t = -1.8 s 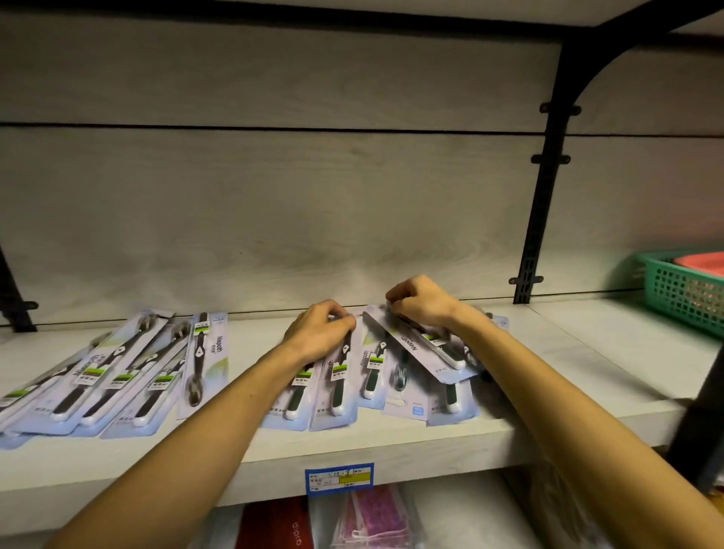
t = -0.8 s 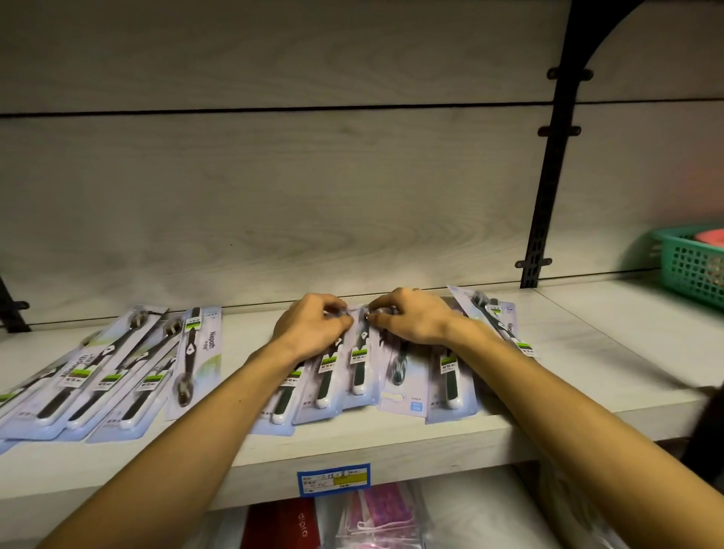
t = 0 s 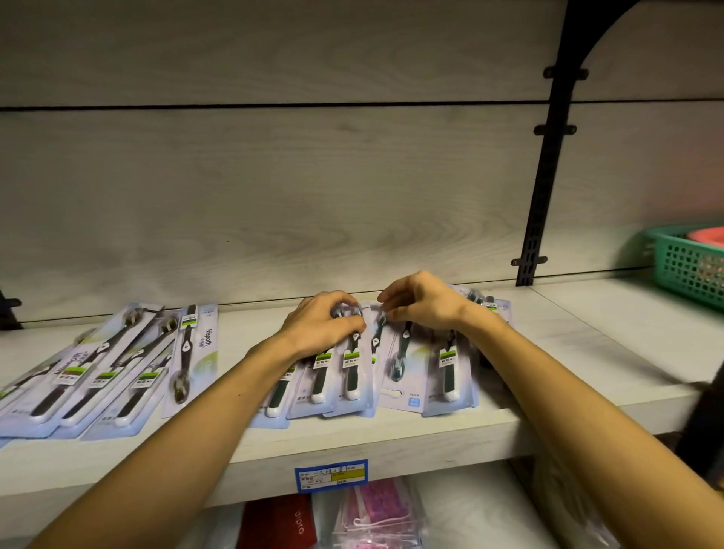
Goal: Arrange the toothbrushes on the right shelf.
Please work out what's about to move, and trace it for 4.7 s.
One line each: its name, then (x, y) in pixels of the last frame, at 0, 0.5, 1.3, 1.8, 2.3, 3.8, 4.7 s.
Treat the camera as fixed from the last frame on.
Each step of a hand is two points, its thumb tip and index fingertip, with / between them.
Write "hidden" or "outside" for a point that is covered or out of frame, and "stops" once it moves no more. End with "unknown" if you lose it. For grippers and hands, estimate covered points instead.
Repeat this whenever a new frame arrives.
green toothbrush pack: (320, 366) (306, 371) (315, 373) stops
green toothbrush pack: (376, 343) (370, 365) (379, 370) (390, 370) (391, 369) (393, 371) (380, 368)
green toothbrush pack: (404, 360) (404, 360) (414, 355) (432, 334) (420, 306) (431, 354) (421, 364)
left hand: (366, 324)/(362, 307) (359, 331)/(361, 312) (378, 322)/(381, 302) (377, 313)/(371, 312) (349, 269)/(353, 260) (377, 312)/(375, 303) (366, 309)/(366, 314)
right hand: (393, 317)/(387, 302) (371, 322)/(375, 312) (394, 386)/(391, 357) (436, 343)/(419, 331) (468, 307)/(442, 291) (407, 311)/(400, 292) (401, 318)/(391, 306)

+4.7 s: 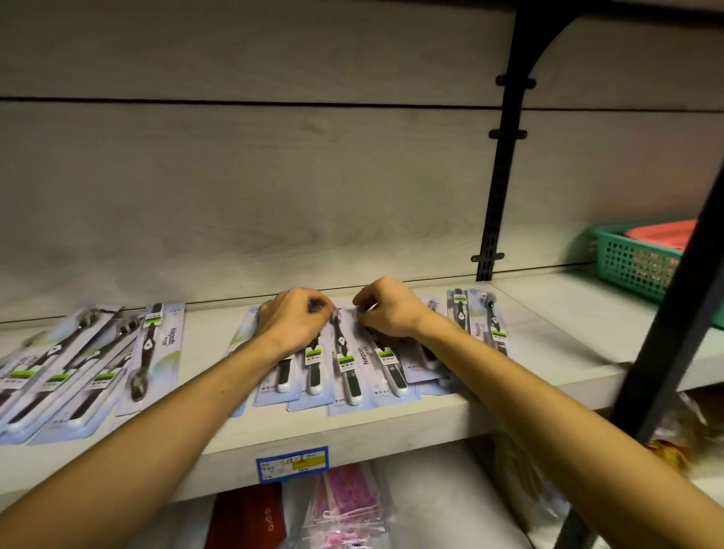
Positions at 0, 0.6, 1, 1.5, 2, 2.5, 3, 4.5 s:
green toothbrush pack: (346, 361) (344, 364) (339, 363) (328, 364) (329, 360) (329, 368) (319, 379) (319, 379)
green toothbrush pack: (386, 357) (380, 355) (374, 358) (364, 359) (360, 360) (360, 364) (350, 365) (350, 365)
green toothbrush pack: (425, 351) (411, 345) (406, 343) (401, 347) (387, 349) (388, 352) (386, 350) (379, 357)
green toothbrush pack: (436, 383) (436, 383) (436, 383) (436, 383) (416, 356) stops
green toothbrush pack: (459, 311) (459, 311) (459, 311) (459, 311) (459, 311) (437, 350) (432, 351) (444, 342)
left hand: (332, 305)/(332, 310) (353, 316)/(340, 304) (372, 319)/(359, 310) (361, 313)/(352, 308) (362, 310)/(355, 306) (385, 314)/(364, 293) (364, 312)/(367, 293) (408, 305)/(395, 291)
right hand: (366, 313)/(358, 301) (408, 301)/(407, 290) (388, 307)/(389, 301) (380, 306)/(383, 301) (370, 304)/(369, 303) (422, 308)/(426, 292) (423, 303)/(439, 304) (449, 301)/(464, 309)

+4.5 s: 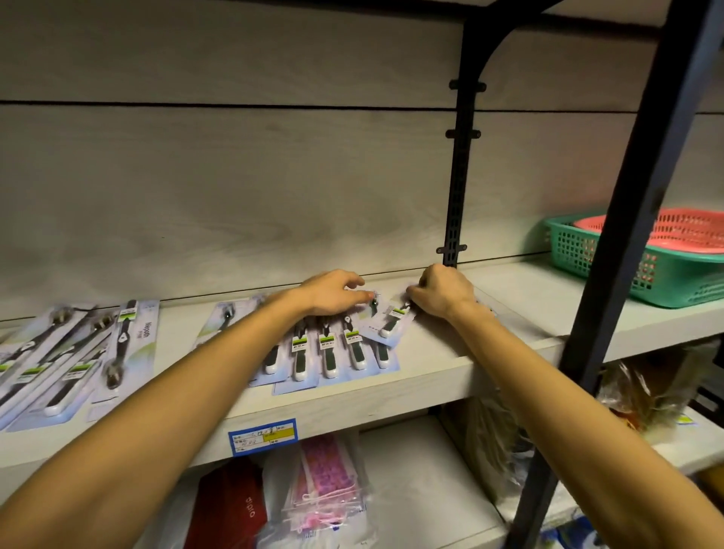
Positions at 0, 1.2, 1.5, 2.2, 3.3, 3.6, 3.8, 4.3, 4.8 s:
green toothbrush pack: (215, 331) (215, 331) (215, 331) hidden (214, 360) (201, 356) (227, 357) (229, 344) (234, 342)
green toothbrush pack: (240, 347) (240, 347) (240, 347) hidden (245, 353) (246, 352) (249, 350) (257, 337) (264, 331)
green toothbrush pack: (300, 345) (300, 345) (300, 345) (300, 345) (300, 345) (300, 345) (300, 345) (288, 355) (305, 351)
green toothbrush pack: (381, 351) (376, 336) (374, 336) (347, 342) (347, 342) (347, 342) (347, 342) (367, 310) hidden
green toothbrush pack: hidden (435, 321) (422, 321) (403, 331) (412, 327) (412, 327) (412, 327) (395, 312) hidden
green toothbrush pack: (395, 318) (400, 333) (399, 333) (374, 338) stops
left hand: (374, 294)/(363, 282) (389, 301)/(384, 283) (382, 300)/(380, 279) (346, 279)/(338, 278) (227, 354)/(232, 328) (194, 351)/(223, 310) (228, 347)/(249, 311) (298, 375)/(285, 328) (319, 376)/(301, 328)
right hand: (413, 290)/(427, 296) (427, 303)/(432, 312) (414, 307)/(418, 307) (397, 293)/(391, 296) (242, 361)/(249, 329) (240, 363)/(251, 333) (242, 361)/(254, 320) (340, 328)/(364, 304) (338, 324)/(361, 294)

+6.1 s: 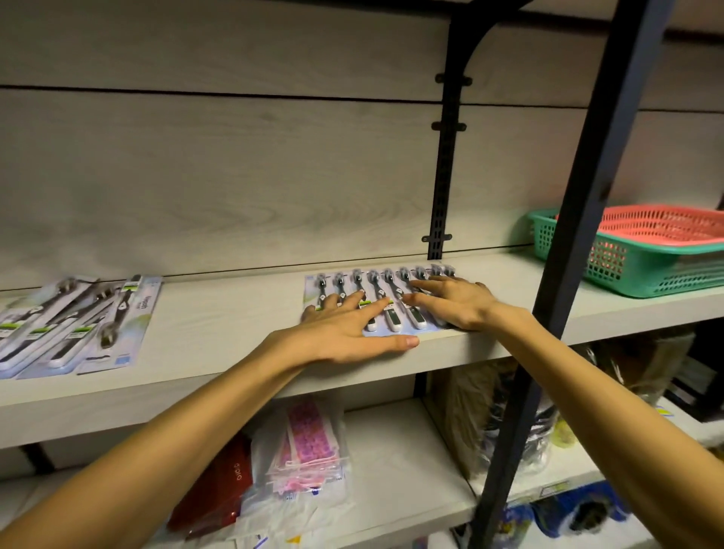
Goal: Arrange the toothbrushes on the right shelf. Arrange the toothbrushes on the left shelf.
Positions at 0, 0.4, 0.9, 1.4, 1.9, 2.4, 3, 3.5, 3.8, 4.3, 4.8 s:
green toothbrush pack: (416, 288) (416, 286) (414, 286) (405, 289) (428, 299) stops
brown toothbrush pack: (124, 320) (124, 320) (124, 320) (124, 320) (124, 320) (108, 319) (231, 306) (193, 322) (211, 329) (219, 332) (223, 331)
brown toothbrush pack: (77, 337) (77, 337) (77, 337) (77, 337) (77, 337) (77, 337) (77, 337) (101, 333) (126, 330) (165, 332) (175, 331)
brown toothbrush pack: (23, 319) (23, 319) (23, 319) (23, 319) (23, 319) (23, 319) (23, 319) (23, 319) (23, 319) (23, 319) (126, 331)
brown toothbrush pack: (45, 331) (45, 331) (45, 331) (45, 331) (45, 331) (45, 331) (45, 331) (45, 331) (45, 331) (73, 340) (70, 348)
left hand: (413, 340)/(389, 296) (415, 355)/(392, 300) (406, 342)/(388, 300) (375, 342)/(376, 305) (179, 288)/(183, 273) (81, 309)/(86, 303) (100, 287)/(106, 281) (135, 293)/(142, 281) (156, 286)/(160, 281) (122, 302)/(143, 286) (147, 286)/(156, 276)
right hand: (406, 293)/(412, 281) (408, 294)/(414, 280) (399, 292)/(409, 278) (387, 290)/(405, 276) (221, 295)/(229, 270) (86, 334)/(139, 329) (277, 290)/(268, 287) (196, 289)/(200, 282) (186, 287)/(185, 268) (157, 297)/(169, 278) (164, 292)/(179, 277)

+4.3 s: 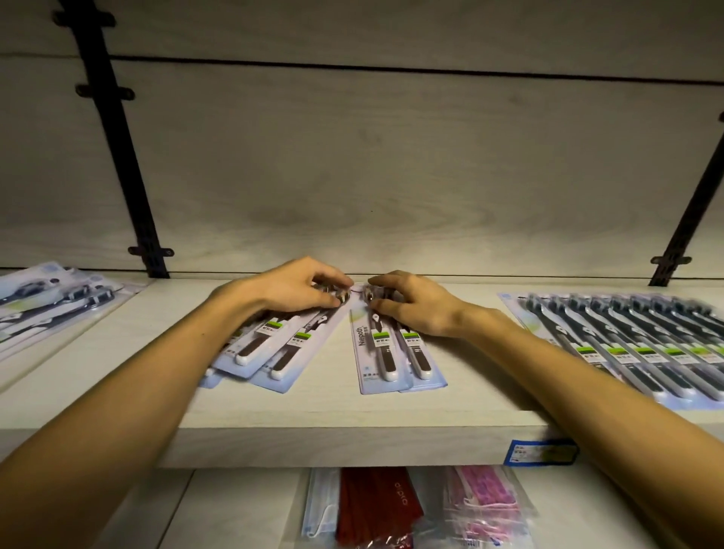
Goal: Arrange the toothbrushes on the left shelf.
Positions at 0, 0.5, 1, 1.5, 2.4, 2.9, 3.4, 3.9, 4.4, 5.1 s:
brown toothbrush pack: (414, 343) (412, 341) (415, 341) (426, 343) (426, 343) (426, 343) (420, 330) (447, 325) (496, 325) (508, 328)
brown toothbrush pack: (380, 341) (380, 338) (384, 338) (394, 340) (394, 340) (394, 340) (396, 334) (427, 323) (476, 326) (485, 329)
brown toothbrush pack: (267, 331) (351, 336) (351, 337) (364, 337) (364, 337) (364, 337) (368, 335) (407, 336) (457, 339) (464, 340)
brown toothbrush pack: (300, 338) (284, 343) (292, 342) (333, 339) (333, 339) (333, 339) (338, 333) (382, 330) (436, 335) (441, 341)
brown toothbrush pack: (218, 336) (218, 336) (218, 336) (232, 336) (303, 335) (310, 331) (309, 334) (359, 321) (412, 321) (413, 325)
brown toothbrush pack: hidden hidden hidden (195, 341) (195, 341) (246, 342) (280, 337) (334, 318) (384, 319) (385, 323)
left hand: (338, 301)/(351, 285) (359, 285)/(358, 274) (338, 307)/(351, 286) (281, 308)/(286, 289) (335, 295)/(332, 288) (291, 303)/(298, 287) (333, 299)/(332, 285) (418, 365)/(388, 309) (503, 403)/(444, 330) (509, 422)/(472, 326)
right hand: (373, 300)/(373, 278) (378, 295)/(381, 278) (368, 304)/(363, 277) (366, 303)/(362, 281) (369, 292)/(367, 281) (365, 309)/(377, 297) (377, 333)/(384, 311) (421, 339)/(409, 333) (482, 364)/(469, 353) (489, 344)/(473, 313)

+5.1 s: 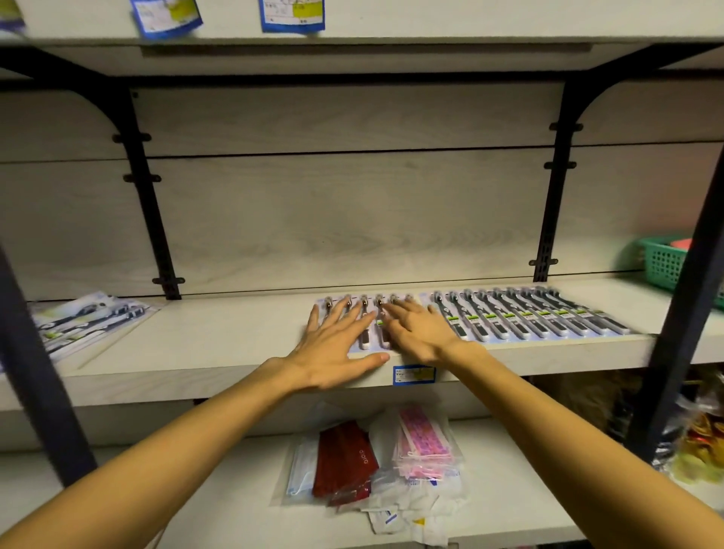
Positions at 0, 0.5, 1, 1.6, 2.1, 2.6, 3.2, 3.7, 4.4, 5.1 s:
left hand: (385, 353)/(374, 306) (175, 406)/(195, 359) outside outside outside outside outside outside outside outside
right hand: (387, 317)/(384, 302) (236, 342)/(244, 326) outside outside outside outside outside outside outside outside

